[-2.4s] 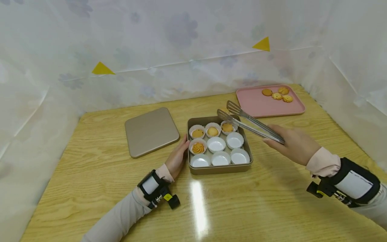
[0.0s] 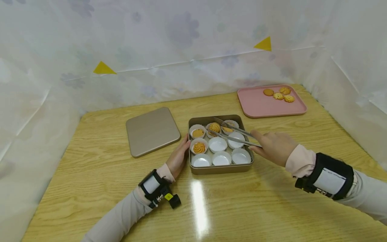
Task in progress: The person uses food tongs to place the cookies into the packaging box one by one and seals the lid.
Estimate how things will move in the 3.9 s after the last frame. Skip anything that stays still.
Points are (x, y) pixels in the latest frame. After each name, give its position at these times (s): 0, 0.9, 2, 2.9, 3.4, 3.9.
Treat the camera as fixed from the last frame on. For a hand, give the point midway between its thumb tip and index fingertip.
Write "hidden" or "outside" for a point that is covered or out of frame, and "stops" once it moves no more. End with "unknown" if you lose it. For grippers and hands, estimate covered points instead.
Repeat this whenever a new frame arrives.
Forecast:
metal food tongs: (237, 135) (240, 137) (243, 149) (256, 133) (276, 107) (287, 96)
orange swirl cookie: (214, 127) (215, 127) (217, 144) stops
right hand: (252, 143) (258, 145) (259, 157) (273, 141) (291, 113) (299, 102)

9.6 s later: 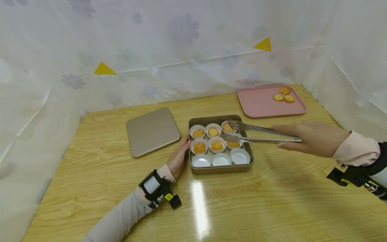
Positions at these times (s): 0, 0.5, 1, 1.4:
metal food tongs: (262, 134) (268, 119) (285, 106) (293, 105)
right hand: (277, 138) (284, 124) (297, 111) (303, 111)

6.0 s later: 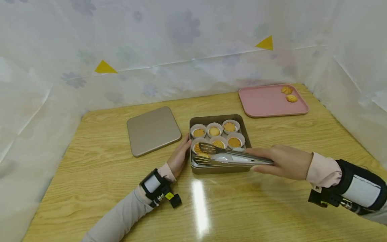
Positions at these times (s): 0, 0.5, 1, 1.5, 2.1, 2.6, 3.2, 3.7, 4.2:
metal food tongs: (233, 157) (232, 157) (232, 156) (231, 156) (231, 156) (235, 155) (252, 134) (266, 119) (281, 103)
right hand: (249, 160) (247, 160) (247, 158) (246, 158) (244, 158) (250, 156) (268, 138) (280, 124) (293, 110)

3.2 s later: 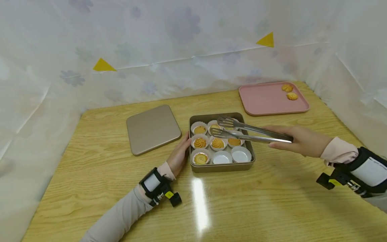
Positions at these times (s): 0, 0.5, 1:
metal food tongs: (252, 133) (266, 117) (282, 102)
right hand: (268, 137) (280, 123) (294, 108)

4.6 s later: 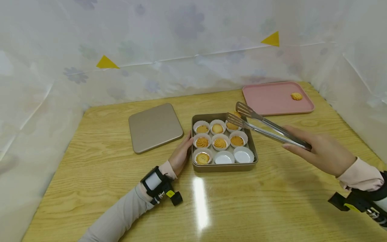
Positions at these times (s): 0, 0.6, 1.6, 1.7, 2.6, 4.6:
metal food tongs: (269, 130) (266, 153) (268, 153) (269, 151) (281, 128) (312, 105)
round golden cookie: (239, 115) (228, 144) (222, 158) stops
right hand: (285, 136) (283, 157) (284, 157) (285, 156) (298, 134) (325, 110)

